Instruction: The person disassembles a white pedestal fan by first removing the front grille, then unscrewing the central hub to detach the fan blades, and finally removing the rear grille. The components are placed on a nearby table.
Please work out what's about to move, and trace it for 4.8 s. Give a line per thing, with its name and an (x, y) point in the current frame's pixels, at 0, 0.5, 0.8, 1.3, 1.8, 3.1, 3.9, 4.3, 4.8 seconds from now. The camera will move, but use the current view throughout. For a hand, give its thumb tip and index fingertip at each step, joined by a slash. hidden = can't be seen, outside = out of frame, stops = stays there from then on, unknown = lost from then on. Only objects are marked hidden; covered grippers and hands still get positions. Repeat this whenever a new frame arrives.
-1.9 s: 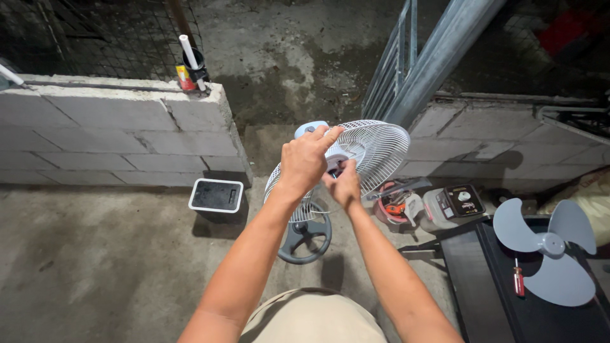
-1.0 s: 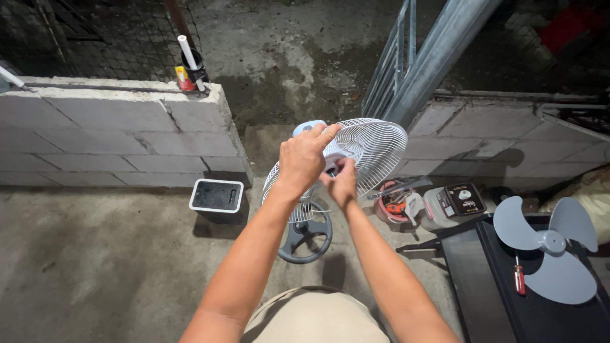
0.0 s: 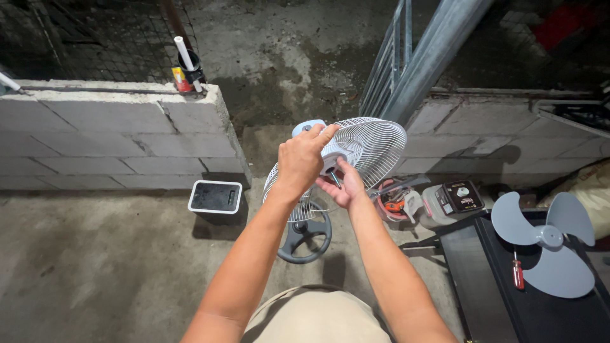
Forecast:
right hand: (340, 159)/(331, 161) (333, 161)/(331, 162) (330, 164)/(330, 162) (339, 161)/(331, 163) (336, 161)/(334, 165) (337, 162)/(328, 166) (331, 166)/(335, 167) (339, 162)/(335, 168) (326, 169)/(340, 165)

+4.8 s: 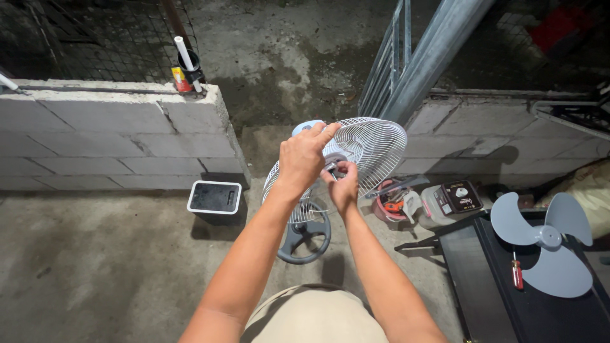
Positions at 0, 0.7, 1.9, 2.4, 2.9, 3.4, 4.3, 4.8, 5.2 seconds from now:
white plastic lock nut: (335, 167) (336, 164) (334, 168) (335, 170) (336, 178) (343, 192) (359, 209) (403, 232) (506, 291)
white rear fan grille: (338, 164) (338, 162) (337, 164) (337, 166) (336, 166) (333, 168) (336, 172) (327, 175) (327, 175)
left hand: (318, 146)/(337, 126) (319, 144)/(337, 125) (317, 145)/(336, 127) (322, 148)/(339, 130) (320, 150)/(337, 132) (317, 153)/(336, 133) (333, 167)/(339, 148) (405, 233)/(411, 220) (496, 295)/(502, 279)
right hand: (325, 168)/(339, 164) (330, 163)/(342, 163) (321, 171)/(341, 163) (323, 173)/(338, 167) (323, 181)/(341, 172) (330, 192)/(348, 183) (344, 208)/(362, 201) (384, 222)/(401, 220) (473, 280)/(496, 278)

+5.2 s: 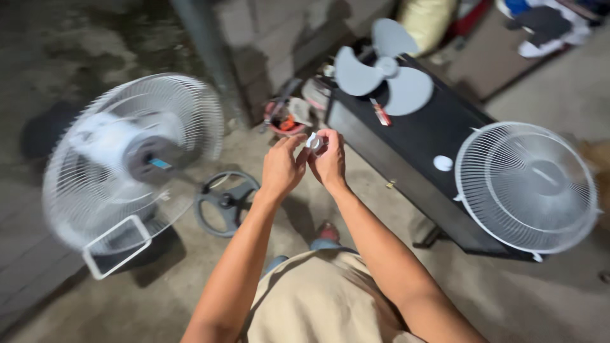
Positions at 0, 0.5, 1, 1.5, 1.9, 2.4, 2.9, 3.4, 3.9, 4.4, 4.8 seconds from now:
white plastic lock nut: (315, 142) (409, 154) (432, 159) (431, 160) (429, 147) (435, 124) (439, 107) stops
left hand: (307, 151)/(304, 135) (392, 167)/(392, 151) (401, 181)/(404, 170) (405, 170)/(409, 161) (416, 156)/(419, 151) (425, 142)/(437, 127) (425, 133)/(432, 119) (433, 128)/(440, 114) (369, 126)/(369, 118) (260, 152)/(255, 141) (179, 180)/(168, 171)
right hand: (308, 149)/(320, 134) (400, 158)/(414, 145) (424, 169)/(435, 154) (424, 168)/(439, 156) (427, 158)/(433, 147) (437, 137)/(437, 127) (441, 134)/(441, 131) (449, 126)/(450, 116) (387, 115)/(390, 105) (279, 136)/(281, 126) (214, 147)/(213, 137)

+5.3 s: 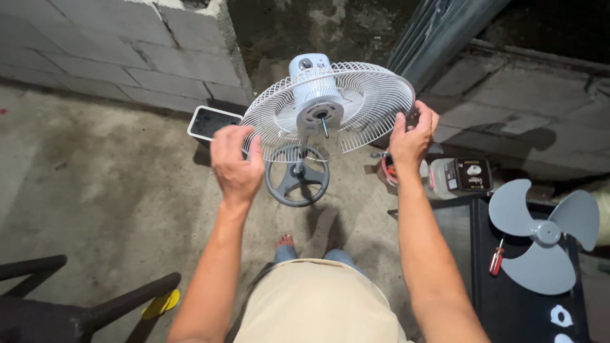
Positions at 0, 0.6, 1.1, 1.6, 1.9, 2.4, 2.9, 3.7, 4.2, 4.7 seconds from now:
white rear fan grille: (324, 114) (324, 116) (338, 140) (400, 190) (458, 249) outside outside outside outside outside
left hand: (257, 139)/(250, 128) (252, 118)/(253, 106) (270, 131)/(272, 117) (358, 154)/(364, 145) (448, 204)/(461, 196) (603, 311)/outside outside outside outside outside
right hand: (398, 116)/(415, 103) (410, 91)/(408, 83) (433, 107)/(430, 98) (521, 190)/(521, 180) (601, 290)/(609, 282) outside outside outside outside outside

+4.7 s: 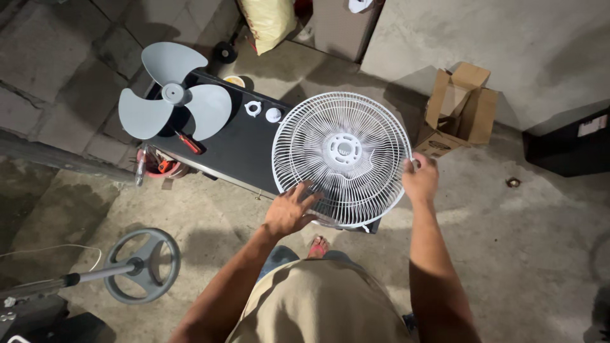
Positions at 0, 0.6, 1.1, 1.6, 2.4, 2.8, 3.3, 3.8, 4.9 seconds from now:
white power cord: (62, 246) (62, 246) (62, 246) (62, 246) (62, 246) (62, 246) (62, 246) (62, 246) outside
left hand: (313, 218)/(322, 193) (321, 206)/(321, 175) (287, 196)/(276, 170) (132, 260)/(99, 244) outside outside outside outside outside
right hand: (407, 160)/(414, 155) (380, 158)/(392, 146) (329, 148)/(335, 134) (187, 197)/(185, 184) (30, 290)/(23, 279) (24, 281)/(16, 271) (3, 284)/outside outside outside

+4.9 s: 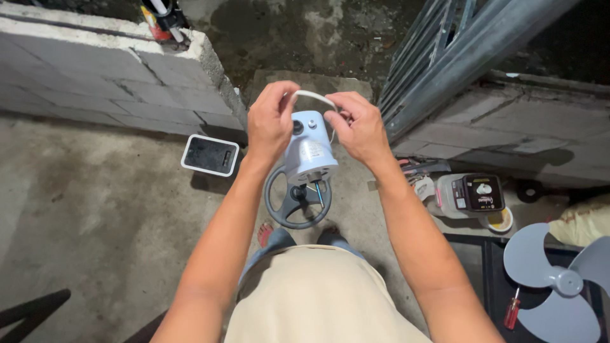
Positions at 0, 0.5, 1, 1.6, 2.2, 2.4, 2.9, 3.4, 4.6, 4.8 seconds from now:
white power cord: (315, 95) (343, 98) (365, 185) (353, 188) (351, 218) stops
left hand: (294, 96)/(294, 90) (321, 101)/(319, 83) (318, 112)/(317, 105) (316, 122)/(316, 108) (321, 152)/(306, 94) (316, 168)/(299, 94) (316, 173)/(297, 99) (316, 168)/(302, 103) (293, 138)/(302, 111) (302, 143)/(305, 112)
right hand: (328, 115)/(328, 100) (353, 104)/(354, 100) (363, 151)/(362, 147) (369, 150)/(366, 150) (313, 113)/(319, 105) (302, 122)/(310, 113) (302, 120)/(310, 114) (302, 116)/(305, 111) (298, 127)/(315, 114) (299, 122)/(318, 114)

